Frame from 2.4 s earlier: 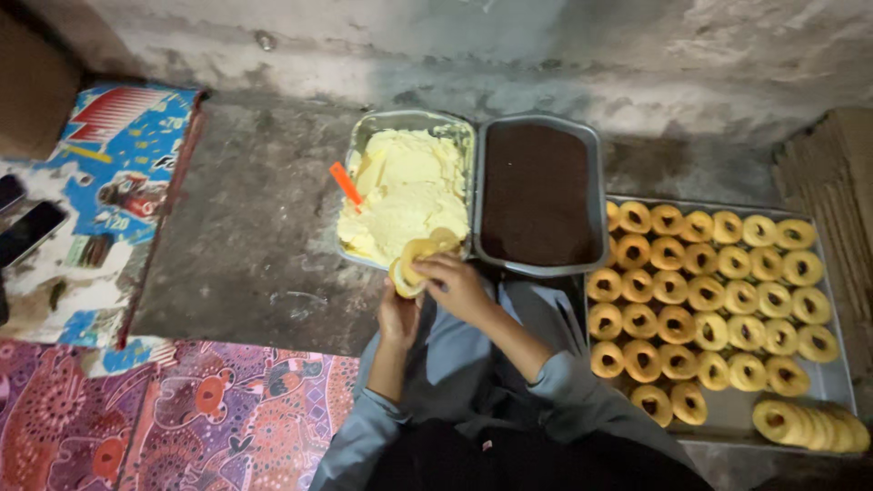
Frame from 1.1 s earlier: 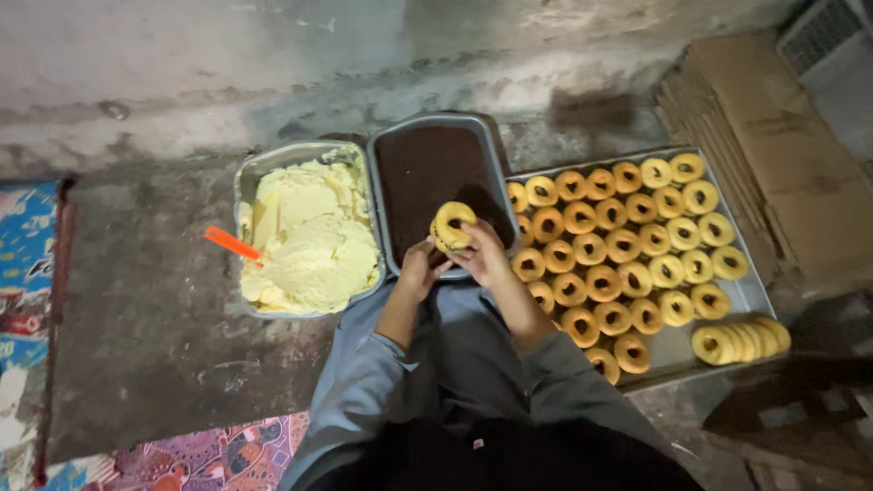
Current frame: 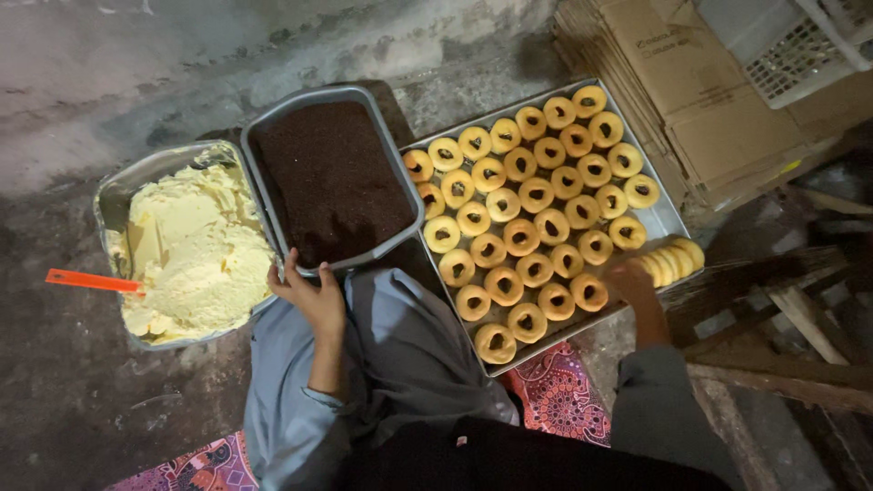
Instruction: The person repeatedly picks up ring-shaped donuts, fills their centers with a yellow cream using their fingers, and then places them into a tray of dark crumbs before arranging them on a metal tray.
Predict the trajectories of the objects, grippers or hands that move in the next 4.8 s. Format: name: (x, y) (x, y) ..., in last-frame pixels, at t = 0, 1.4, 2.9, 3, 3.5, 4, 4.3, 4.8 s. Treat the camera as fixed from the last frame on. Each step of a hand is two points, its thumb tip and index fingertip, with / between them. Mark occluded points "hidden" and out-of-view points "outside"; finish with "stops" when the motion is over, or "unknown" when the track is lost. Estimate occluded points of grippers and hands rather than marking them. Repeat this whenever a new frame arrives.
golden ring donut: (645, 271) (235, 370) (186, 364) (211, 343) (345, 235) (367, 227) (316, 220) (446, 220)
golden ring donut: (659, 267) (262, 354) (238, 353) (246, 346) (320, 280) (339, 225) (339, 236) hidden
left hand: (324, 266)/(292, 251) (212, 367)/(234, 345) (180, 375)/(197, 349) (184, 372)/(202, 347) (274, 297)/(286, 281) (318, 237)/(325, 235) (307, 238)/(318, 225) (347, 226)/(303, 212)
right hand: (598, 275)/(624, 257) (239, 385)/(219, 364) (208, 384)/(184, 377) (220, 369)/(197, 359) (339, 244)/(330, 230) (377, 220)/(369, 210) (318, 237)/(305, 222) (460, 220)/(453, 215)

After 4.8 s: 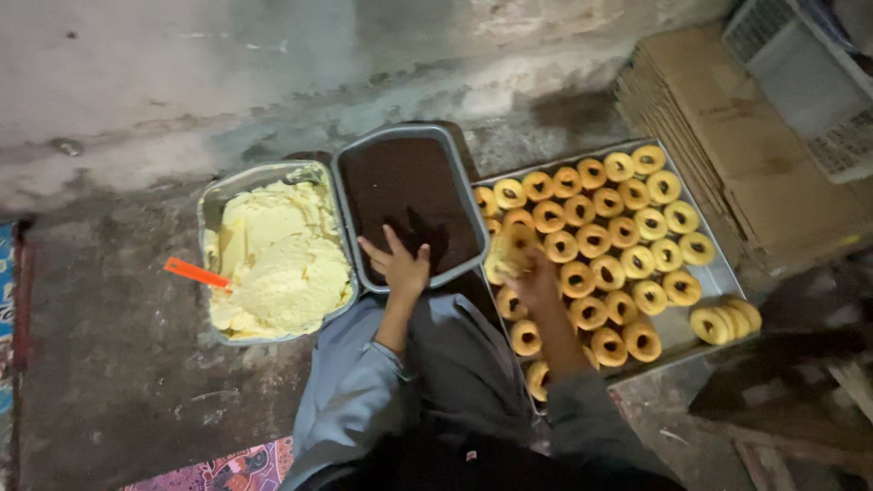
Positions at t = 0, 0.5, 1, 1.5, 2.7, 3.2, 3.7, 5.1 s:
golden ring donut: (513, 248) (689, 326) (669, 324) stops
golden ring donut: (709, 325) (709, 325) (728, 310) (726, 309) (263, 315) (266, 321) (278, 315) (354, 324)
golden ring donut: (726, 322) (726, 322) (726, 322) hidden (289, 363) (304, 355) (305, 353) (372, 326)
left hand: (426, 244)/(386, 227) (418, 250)/(385, 230) (411, 260)/(381, 244) (408, 271)/(386, 257) (234, 391)/(249, 367) (243, 384)/(259, 356) (248, 382)/(263, 356) (332, 327)/(356, 314)
right hand: (532, 249)/(523, 244) (694, 317)/(707, 311) (687, 310)/(711, 303) (705, 302)/(744, 300) (271, 339)/(257, 328) (272, 345)/(260, 334) (284, 336)/(270, 327) (379, 329)/(371, 312)

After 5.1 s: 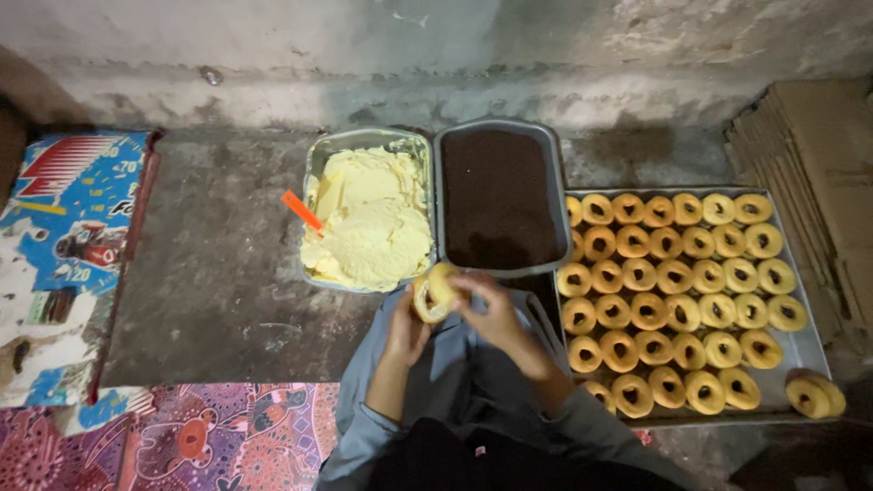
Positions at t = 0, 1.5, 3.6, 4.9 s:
golden ring donut: (442, 286) (557, 237) (773, 386) (773, 386)
golden ring donut: (427, 300) (548, 242) hidden hidden
golden ring donut: (808, 397) (808, 397) (629, 308) (341, 284)
golden ring donut: (828, 396) (828, 396) (643, 315) (334, 308)
left hand: (408, 286)/(431, 281) (505, 233)/(501, 225) (546, 291)/(552, 284) (306, 307)/(330, 290)
right hand: (459, 298)/(456, 280) (578, 247)/(570, 239) (626, 311)/(652, 293) (344, 306)/(330, 293)

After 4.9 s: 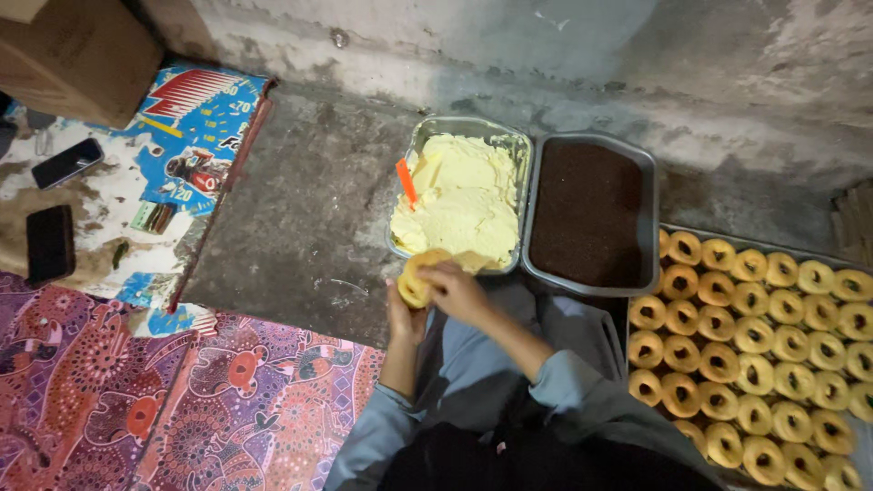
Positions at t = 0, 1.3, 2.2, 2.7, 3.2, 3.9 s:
golden ring donut: (427, 267) (448, 273) (615, 267) (647, 250) (670, 245) outside
golden ring donut: (412, 289) (426, 287) (557, 259) (587, 245) (638, 256) hidden
left hand: (388, 281)/(411, 271) (406, 285)/(425, 273) (540, 269)/(541, 266) (559, 247)/(567, 250) (588, 256)/(599, 253) (447, 290)/(448, 304)
right hand: (432, 289)/(423, 273) (446, 294)/(438, 281) (591, 271)/(593, 260) (621, 263)/(623, 251) (635, 257)/(633, 247) outside

